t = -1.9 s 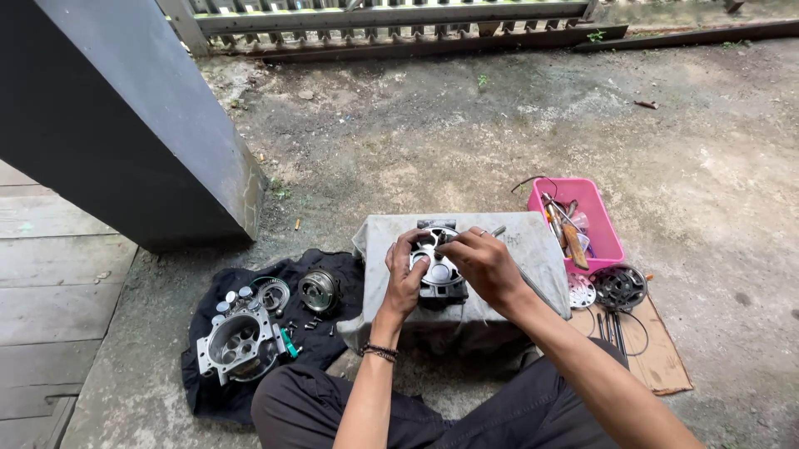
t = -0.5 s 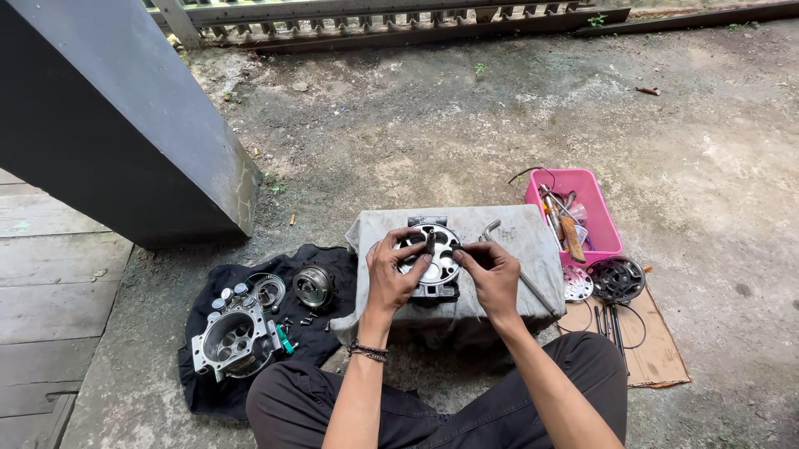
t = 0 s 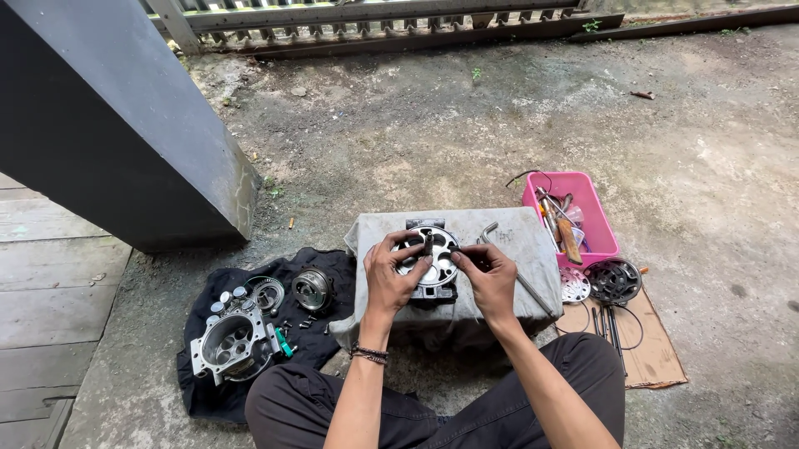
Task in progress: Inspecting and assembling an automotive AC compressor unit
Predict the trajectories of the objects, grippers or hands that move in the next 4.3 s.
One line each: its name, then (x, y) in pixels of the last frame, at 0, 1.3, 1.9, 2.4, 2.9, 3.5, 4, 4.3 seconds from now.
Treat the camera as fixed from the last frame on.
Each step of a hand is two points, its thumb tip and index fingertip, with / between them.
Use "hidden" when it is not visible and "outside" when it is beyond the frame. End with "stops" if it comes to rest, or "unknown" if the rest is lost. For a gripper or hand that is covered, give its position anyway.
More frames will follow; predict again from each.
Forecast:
left hand: (434, 260)/(429, 247) (434, 259)/(430, 245) (432, 260)/(428, 244) (423, 256)/(418, 256) (443, 277)/(400, 228) (443, 282)/(392, 223) (417, 296)/(413, 291) (503, 317)/(487, 333)
right hand: (450, 256)/(459, 251) (448, 255)/(457, 250) (448, 254)/(457, 250) (504, 268)/(509, 261) (508, 289)/(510, 283) (502, 285)/(505, 278) (510, 285)/(516, 273) (530, 285)/(532, 273)

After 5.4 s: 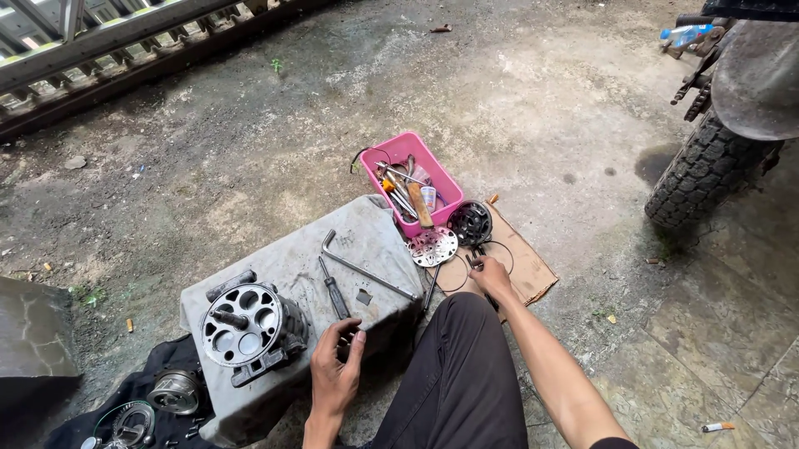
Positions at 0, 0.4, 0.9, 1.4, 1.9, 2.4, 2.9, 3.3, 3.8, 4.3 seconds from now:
left hand: (364, 335)/(361, 323) (362, 334)/(359, 322) (364, 334)/(361, 323) (308, 384)/(290, 377) (220, 391)/(190, 358) (227, 367)/(210, 323) (274, 366)/(221, 314) (267, 354)/(221, 314) (235, 341)/(217, 317) (228, 330)/(232, 326)
right hand: (472, 274)/(473, 266) (466, 283)/(464, 278) (470, 289)/(470, 288) (469, 287)/(473, 284) (462, 263)/(461, 253) (285, 354)/(292, 283) (257, 370)/(257, 287) (268, 357)/(262, 283) (231, 349)/(251, 295) (244, 315)/(277, 301)

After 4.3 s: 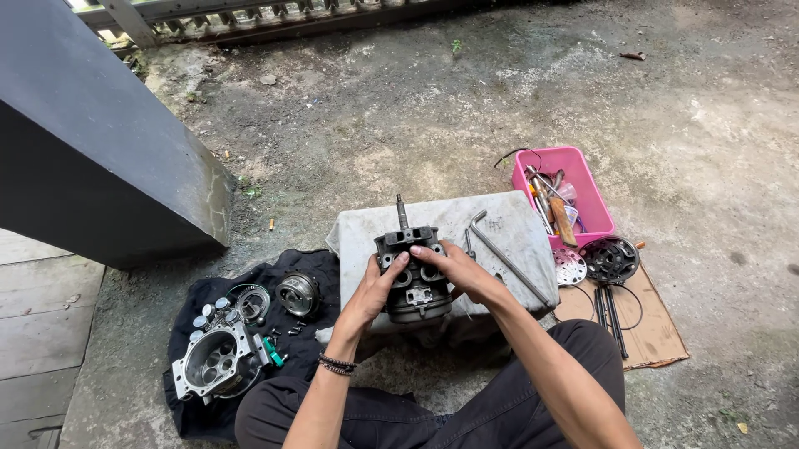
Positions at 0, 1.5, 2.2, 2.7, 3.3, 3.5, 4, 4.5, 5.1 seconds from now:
AC compressor body with shaft: (412, 267) (405, 252) (403, 249) stops
round compressor end cover with bolts: (419, 312) (413, 297) (409, 291) (413, 289) stops
left hand: (415, 251)/(396, 253) (404, 293)/(376, 268) (411, 301)/(379, 272) (408, 306)/(375, 278) (418, 310)/(370, 240) (420, 293)/(372, 239) (410, 277)/(373, 251) (411, 273)/(371, 256) (404, 320)/(375, 264)
right hand: (409, 247)/(424, 249) (427, 251)/(438, 249) (425, 288)/(441, 257) (422, 299)/(440, 258) (407, 306)/(431, 233) (405, 300)/(427, 239) (402, 281)/(423, 241) (417, 268)/(436, 239) (427, 320)/(434, 253)

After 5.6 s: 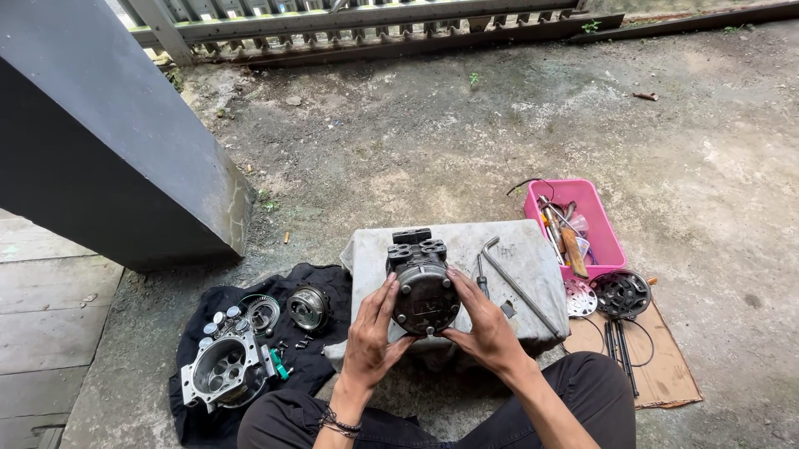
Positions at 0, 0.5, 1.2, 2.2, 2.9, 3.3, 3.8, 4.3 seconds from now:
round compressor end cover with bolts: (426, 302) (424, 302) (425, 304) (424, 303) (424, 316) (426, 322) (484, 342) (513, 317)
left hand: (414, 336)/(398, 281) (421, 333)/(397, 281) (421, 333)/(398, 281) (415, 334)/(397, 280) (418, 346)/(395, 295) (415, 349)/(397, 304) (469, 376)/(458, 320) (517, 355)/(494, 293)
right hand: (443, 335)/(448, 273) (437, 331)/(450, 272) (440, 331)/(449, 276) (431, 339)/(448, 269) (433, 352)/(448, 283) (434, 355)/(450, 291) (500, 365)/(504, 308) (534, 327)/(533, 293)

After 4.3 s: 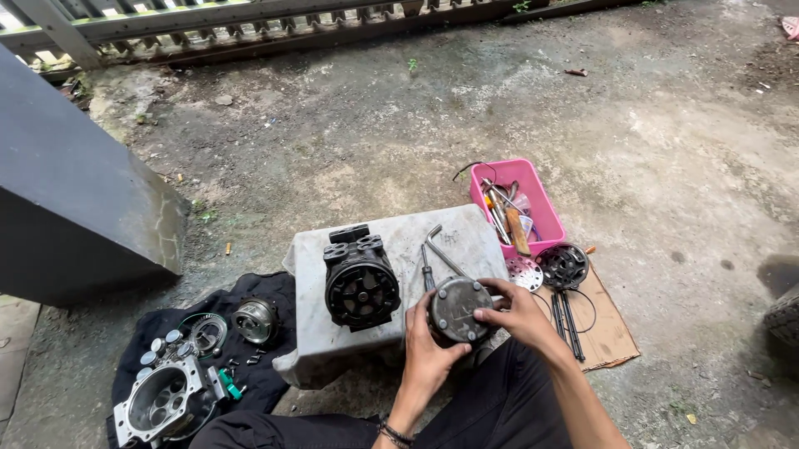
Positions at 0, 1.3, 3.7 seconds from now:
round compressor end cover with bolts: (461, 311) (451, 290) (452, 277)
left hand: (464, 350)/(437, 291) (445, 323)/(431, 301) unknown
right hand: (480, 318)/(478, 284) (477, 292)/(483, 270) (504, 298)/(518, 285)

